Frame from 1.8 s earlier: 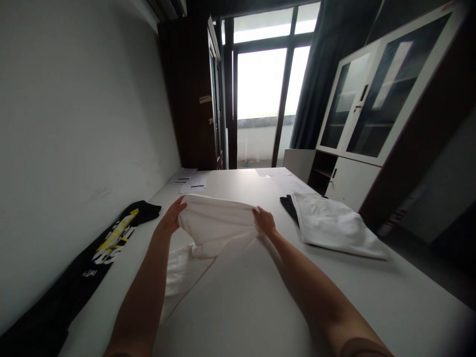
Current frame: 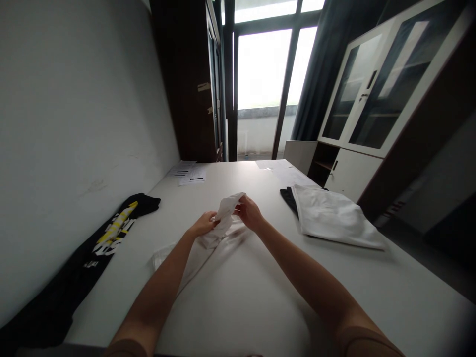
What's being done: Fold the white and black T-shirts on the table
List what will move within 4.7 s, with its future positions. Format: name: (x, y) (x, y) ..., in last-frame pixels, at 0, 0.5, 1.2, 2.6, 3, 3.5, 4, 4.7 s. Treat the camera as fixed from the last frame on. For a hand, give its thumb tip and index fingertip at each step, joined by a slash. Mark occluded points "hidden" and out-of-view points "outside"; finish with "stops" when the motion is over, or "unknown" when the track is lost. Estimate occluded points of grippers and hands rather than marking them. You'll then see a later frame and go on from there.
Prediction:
left hand: (218, 223)/(222, 219) (208, 206)/(205, 208) (212, 208)/(211, 211) (206, 203)/(210, 199) (198, 203)/(206, 198) (209, 213)/(214, 212) (223, 214)/(217, 220) (196, 191)/(199, 192)
right hand: (239, 192)/(237, 199) (253, 185)/(251, 196) (254, 204)/(256, 207) (230, 211)/(237, 215) (246, 198)/(250, 201) (246, 196)/(253, 199) (244, 197)/(250, 201) (242, 200)/(246, 202)

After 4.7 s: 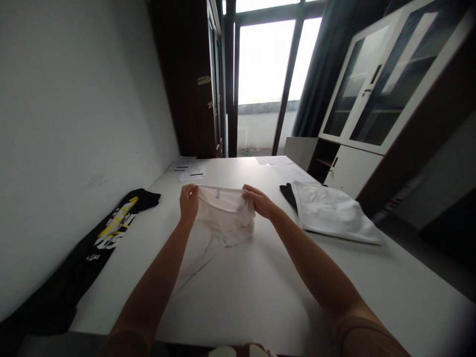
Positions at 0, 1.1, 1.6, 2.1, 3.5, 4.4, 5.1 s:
white T-shirt: (218, 230) (223, 218) (216, 179) (217, 161) (225, 254) (213, 233) (217, 234)
left hand: (196, 187)/(199, 187) (191, 184)/(189, 178) (110, 100)/(115, 106) (59, 10)/(60, 37) (215, 210)/(212, 203) (269, 274)/(269, 260) (263, 269)/(261, 260)
right hand: (242, 196)/(246, 197) (273, 170)/(278, 171) (311, 137)/(312, 131) (347, 38)/(350, 66) (249, 209)/(250, 203) (256, 204)/(256, 199) (260, 201)/(262, 199)

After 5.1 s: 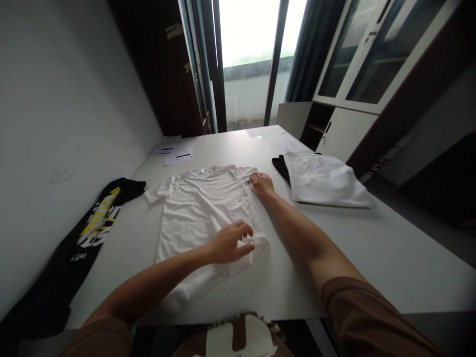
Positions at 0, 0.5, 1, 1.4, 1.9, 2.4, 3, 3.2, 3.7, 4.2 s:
white T-shirt: (208, 217) (209, 218) (212, 219) (215, 222) (218, 223) (216, 223) (217, 220) (217, 220) (214, 223) (213, 222)
left hand: (255, 248)/(253, 239) (266, 251)/(266, 253) (259, 269)/(267, 257) (213, 198)/(215, 195) (188, 188)/(187, 183) (198, 180)/(195, 175) (198, 174)/(195, 166) (200, 176)/(198, 169) (203, 180)/(200, 173) (200, 173)/(195, 167)
right hand: (252, 177)/(253, 174) (250, 179)/(251, 177) (257, 174)/(258, 170) (253, 178)/(256, 179) (243, 177)/(242, 176) (230, 175)/(230, 169) (229, 175)/(227, 170) (228, 177)/(227, 170) (226, 175)/(225, 172) (220, 176)/(221, 168)

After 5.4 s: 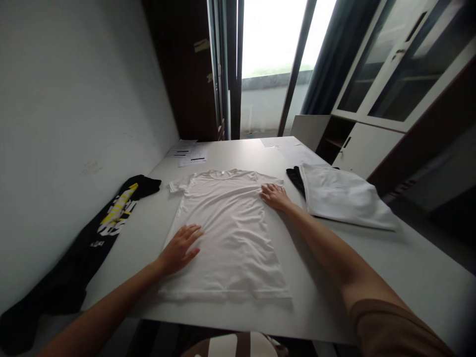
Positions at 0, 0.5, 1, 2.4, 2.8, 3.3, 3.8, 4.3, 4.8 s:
left hand: (198, 248)/(205, 234) (215, 258)/(224, 245) (291, 332)/(304, 293) (208, 192)/(205, 186) (187, 222)/(189, 211) (172, 274)/(178, 255) (176, 268)/(179, 257) (165, 271)/(167, 269) (243, 296)/(251, 274)
right hand: (261, 194)/(262, 186) (262, 191)/(263, 185) (264, 188)/(264, 183) (266, 180)/(265, 176) (254, 200)/(249, 195) (253, 203)/(248, 200) stops

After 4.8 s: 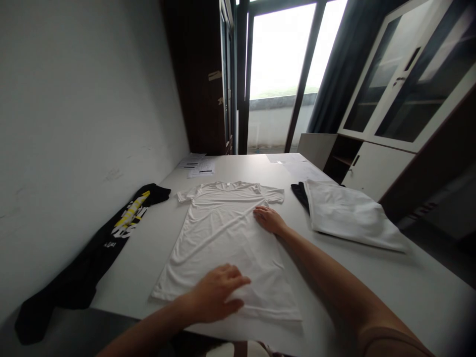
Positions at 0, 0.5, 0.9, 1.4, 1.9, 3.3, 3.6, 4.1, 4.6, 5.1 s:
left hand: (243, 303)/(251, 283) (302, 313)/(304, 307) (304, 319)/(295, 297) (306, 324)/(292, 305) (300, 316)/(286, 307) (305, 318)/(304, 298) (305, 319)/(308, 288) (313, 349)/(325, 319) (259, 240)/(261, 226) (232, 219)/(231, 212)
right hand: (257, 216)/(253, 212) (257, 217)/(253, 212) (257, 217)/(253, 212) (257, 216)/(253, 213) (257, 216)/(253, 212) (259, 213)/(255, 210) (261, 214)/(261, 206) (264, 211)/(262, 207) (264, 212)/(262, 207) (240, 220)/(238, 210)

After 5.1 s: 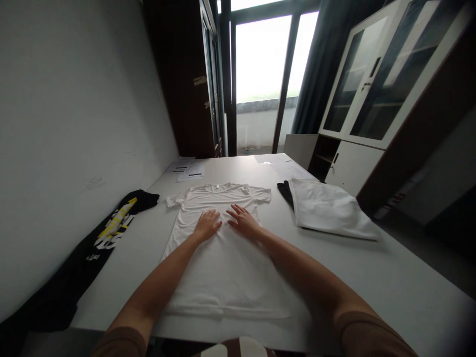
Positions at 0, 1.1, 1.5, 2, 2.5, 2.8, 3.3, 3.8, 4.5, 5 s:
left hand: (221, 222)/(220, 215) (196, 220)/(193, 213) (206, 226)/(203, 215) (211, 230)/(208, 217) (215, 231)/(213, 218) (216, 237)/(216, 222) (215, 234)/(215, 221) (221, 232)/(219, 219) (211, 227)/(209, 214) (209, 214)/(206, 205)
right hand: (229, 223)/(227, 212) (237, 223)/(235, 214) (243, 217)/(243, 208) (239, 222)/(236, 214) (231, 227)/(227, 216) (230, 231)/(225, 220) (230, 229)/(227, 221) (230, 231)/(226, 220) (230, 227)/(226, 217) (238, 211)/(237, 203)

